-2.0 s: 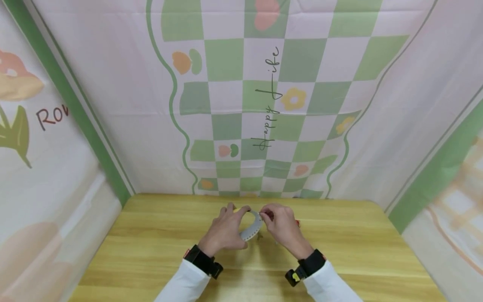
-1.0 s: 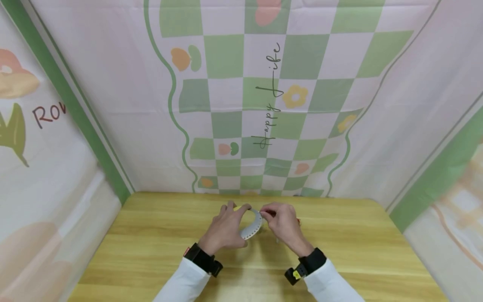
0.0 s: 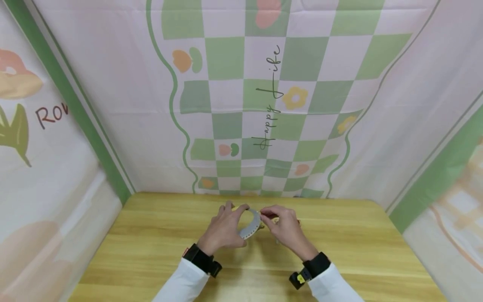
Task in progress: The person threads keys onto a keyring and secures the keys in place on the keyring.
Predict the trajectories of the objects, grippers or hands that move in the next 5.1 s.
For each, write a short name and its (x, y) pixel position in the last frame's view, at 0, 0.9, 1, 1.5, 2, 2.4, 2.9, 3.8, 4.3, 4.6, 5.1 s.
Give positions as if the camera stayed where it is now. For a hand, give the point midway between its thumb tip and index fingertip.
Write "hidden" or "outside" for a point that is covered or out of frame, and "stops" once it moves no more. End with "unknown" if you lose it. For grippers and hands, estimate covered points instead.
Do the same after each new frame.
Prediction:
right hand: (271, 215) (271, 214) (270, 212) (270, 214) (269, 215) (270, 215) (271, 214) (270, 218) (268, 216) (269, 214) (293, 209)

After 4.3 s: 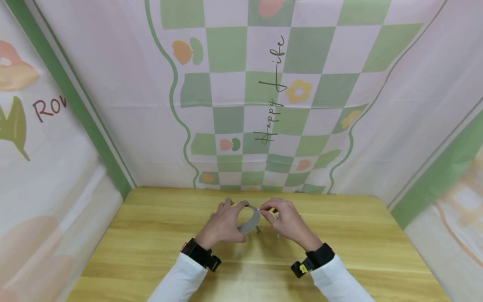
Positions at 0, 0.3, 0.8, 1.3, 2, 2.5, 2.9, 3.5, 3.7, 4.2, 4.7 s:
key with red tag: hidden hidden hidden (295, 216) (297, 216) (297, 212) (296, 208) (284, 207) (279, 211) (275, 214) (274, 214)
right hand: (269, 212) (271, 210) (294, 205) (310, 219) (312, 219) (313, 206) (309, 199) (296, 198) (292, 200) (285, 206) (285, 204)

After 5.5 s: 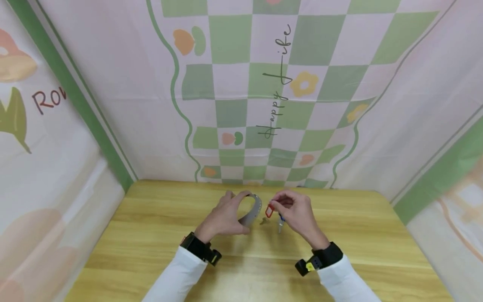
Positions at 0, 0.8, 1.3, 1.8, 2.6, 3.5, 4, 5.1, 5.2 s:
right hand: (281, 202) (281, 203) (281, 206) (276, 207) (274, 208) stops

